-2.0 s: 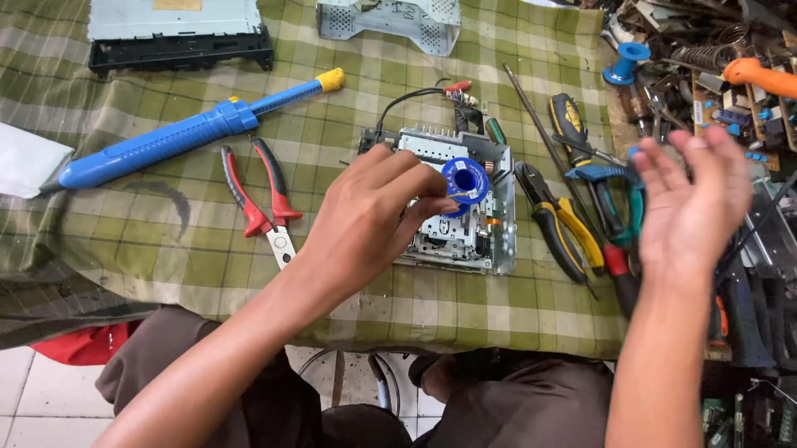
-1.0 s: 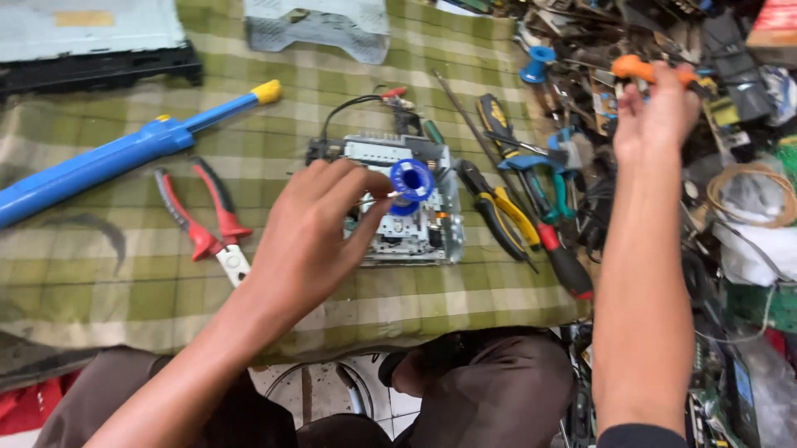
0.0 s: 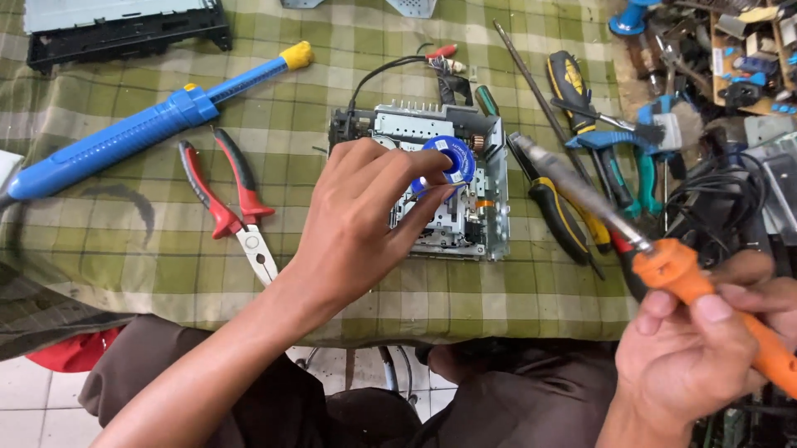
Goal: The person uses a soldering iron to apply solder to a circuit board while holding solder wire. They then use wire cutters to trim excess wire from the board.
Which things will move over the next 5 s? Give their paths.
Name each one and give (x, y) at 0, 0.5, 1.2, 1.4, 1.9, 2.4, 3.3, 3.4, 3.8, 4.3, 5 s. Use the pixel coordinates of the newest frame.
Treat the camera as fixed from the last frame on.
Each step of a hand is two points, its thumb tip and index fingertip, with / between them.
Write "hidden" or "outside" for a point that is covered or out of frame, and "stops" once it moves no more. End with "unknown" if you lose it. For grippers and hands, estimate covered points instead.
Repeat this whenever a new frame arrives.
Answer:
orange soldering iron: (666, 265) (627, 271) (628, 280) (624, 283) (622, 300) (602, 313) (587, 320) (581, 320) (584, 326) (606, 324) (600, 322)
short thin yellow wire: (451, 185) (456, 174) (456, 177) (455, 179) (453, 179) (451, 180) (440, 177) (440, 176) (436, 175) (452, 179) (450, 176)
left hand: (449, 186)/(441, 170) (452, 175)/(445, 157) (450, 177)/(442, 158) (448, 176)/(440, 157) (445, 177)/(437, 159) (444, 179)/(435, 157) (438, 175)/(430, 151) (437, 172)/(428, 153) (435, 171)/(426, 151) (445, 177)/(439, 153) (449, 176)/(438, 149)
right hand: (708, 303)/(725, 313) (671, 299)/(684, 307) (682, 319)/(687, 316) (674, 320)/(683, 321) (664, 346)/(674, 349) (634, 349)/(603, 359) (617, 354)/(616, 377) (613, 361)/(617, 375) (613, 361)/(617, 382) (637, 354)/(647, 373) (632, 354)/(640, 376)

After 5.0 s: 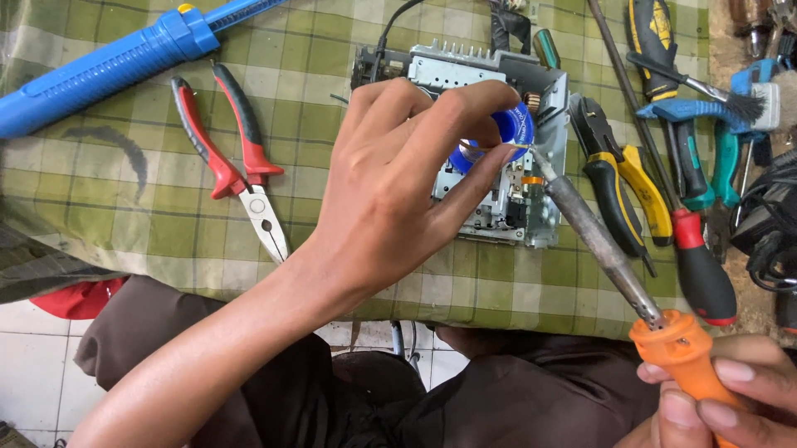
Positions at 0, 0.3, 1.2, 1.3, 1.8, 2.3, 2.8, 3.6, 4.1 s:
right hand: (697, 376)/(703, 401) (691, 373)/(690, 388) (673, 365)/(650, 367) (680, 373)/(664, 382) (678, 381)/(685, 395) (675, 377)/(688, 402) (673, 371)/(686, 396) (684, 364)/(679, 381) (688, 377)/(697, 401)

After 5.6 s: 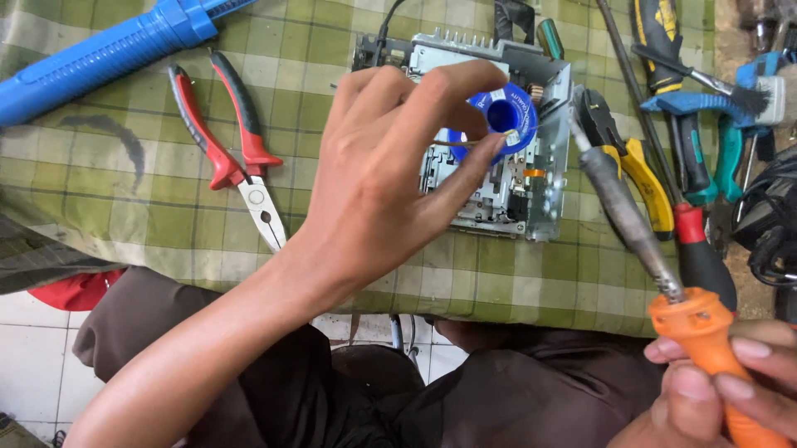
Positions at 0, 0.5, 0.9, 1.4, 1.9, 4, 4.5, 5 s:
orange soldering iron: (686, 315) (790, 276) outside (552, 52) (699, 60) (724, 272) (550, 244) (502, 238)
dark blue solder spool: (498, 122) (498, 122) (498, 122) (456, 122) (590, 99) (606, 52) stops
short thin yellow wire: (479, 142) (366, 106) (279, 76) (301, 105) (331, 113) (367, 68) (368, 66) (380, 62)
left hand: (499, 134)/(495, 85) (419, 94)/(371, 27) (321, 93)/outside (316, 112)/(300, 54) (322, 120)/(331, 66) (366, 59)/(361, 49) (373, 65)/(349, 33) (379, 61)/(378, 36)
right hand: (709, 379)/(753, 369) outside (737, 202)/(787, 187) (435, 142)/(484, 78) (568, 110)/(628, 65) (728, 312)/(699, 319) (587, 284)/(605, 296) (530, 292)/(549, 296)

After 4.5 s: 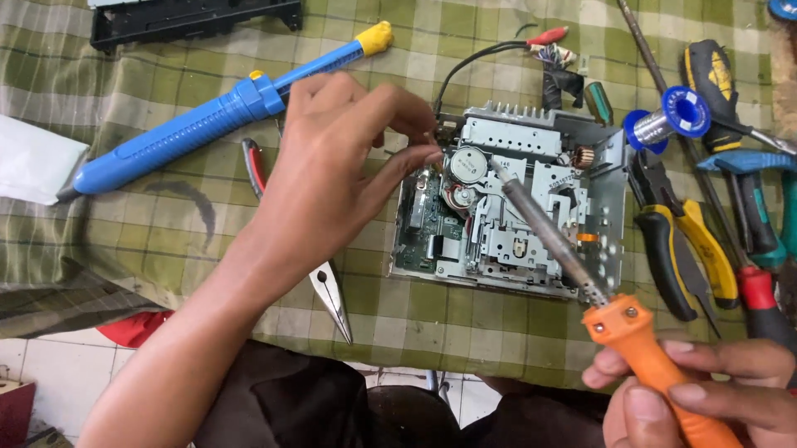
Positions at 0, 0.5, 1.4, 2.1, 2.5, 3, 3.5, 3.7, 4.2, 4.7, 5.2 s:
orange soldering iron: (615, 322) (572, 308) (544, 303) (537, 303) (538, 302) (573, 314) (693, 327) (703, 326) (701, 324) (703, 326) (708, 316)
left hand: (443, 158)/(423, 132) (447, 152)/(448, 131) (448, 158)/(452, 142) (444, 154)/(447, 144) (444, 156)/(447, 146) (446, 156)/(444, 148) (445, 157)/(445, 144) (445, 158)/(445, 145) (443, 158)/(442, 149) (447, 162)/(447, 149) (447, 168)/(438, 154)
right hand: (659, 371)/(681, 386) (599, 380)/(621, 387) (579, 371)/(599, 379) (578, 374)/(596, 379) (580, 373)/(598, 378) (638, 385)/(647, 371) (725, 396)/(701, 350) (757, 413)/(702, 367) (755, 406)/(698, 361) (757, 407)/(700, 366) (755, 401)/(784, 369)

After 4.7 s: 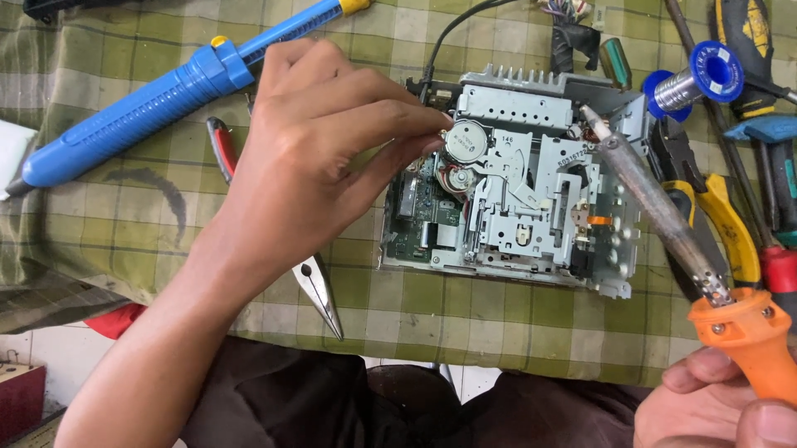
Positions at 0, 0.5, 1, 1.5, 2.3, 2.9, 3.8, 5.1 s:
orange soldering iron: (735, 320) (750, 317) outside outside outside outside outside hidden
yellow and black wire cutters: (701, 199) (701, 199) (701, 199) (701, 199) (701, 199) (701, 199) (669, 188) (546, 160)
short thin yellow wire: (442, 138) (442, 134) hidden hidden hidden hidden hidden (406, 148)
left hand: (445, 141)/(444, 126) (445, 149)/(433, 133) (425, 161)/(440, 143) (437, 183)/(453, 152) (440, 169)/(439, 158) (423, 173)/(425, 171) (409, 168)/(411, 165) (405, 163)/(407, 155)
right hand: (788, 405)/(724, 357) (796, 409)/outside outside outside outside outside (648, 251)/(709, 226) (507, 220)/(565, 211)

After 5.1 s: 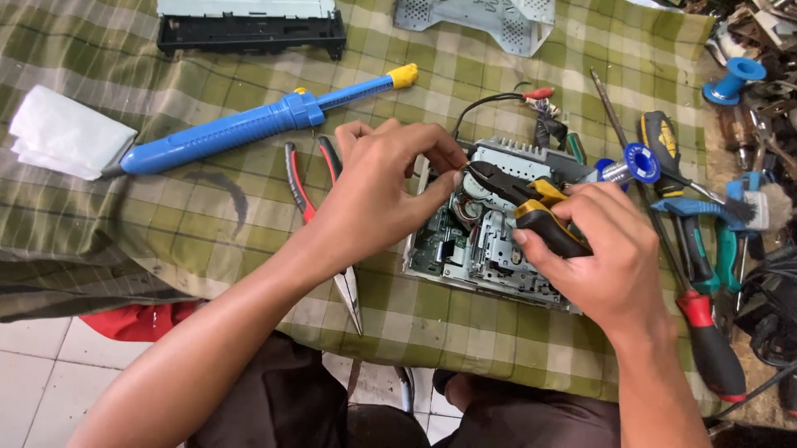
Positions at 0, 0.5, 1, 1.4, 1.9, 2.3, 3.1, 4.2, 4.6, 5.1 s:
yellow and black wire cutters: (536, 203) (531, 203) (531, 203) (532, 205) (534, 203) (534, 203) (543, 205) (556, 208) (554, 217) (546, 214)
left hand: (459, 179)/(462, 174) (457, 178)/(461, 171) (456, 179)/(460, 172) (454, 178)/(458, 174) (457, 175)/(451, 172) (457, 175)/(449, 173) (459, 174)/(446, 175) (461, 176)/(461, 171) (464, 185)/(459, 177) (468, 192)/(460, 181)
right hand: (516, 230)/(554, 228) (514, 230)/(550, 228) (515, 230)/(551, 226) (513, 233)/(547, 232) (511, 233)/(550, 225) (514, 229)/(550, 223) (527, 224)/(558, 184) (548, 213)/(575, 236) (544, 224)/(576, 246) (539, 220)/(569, 248)

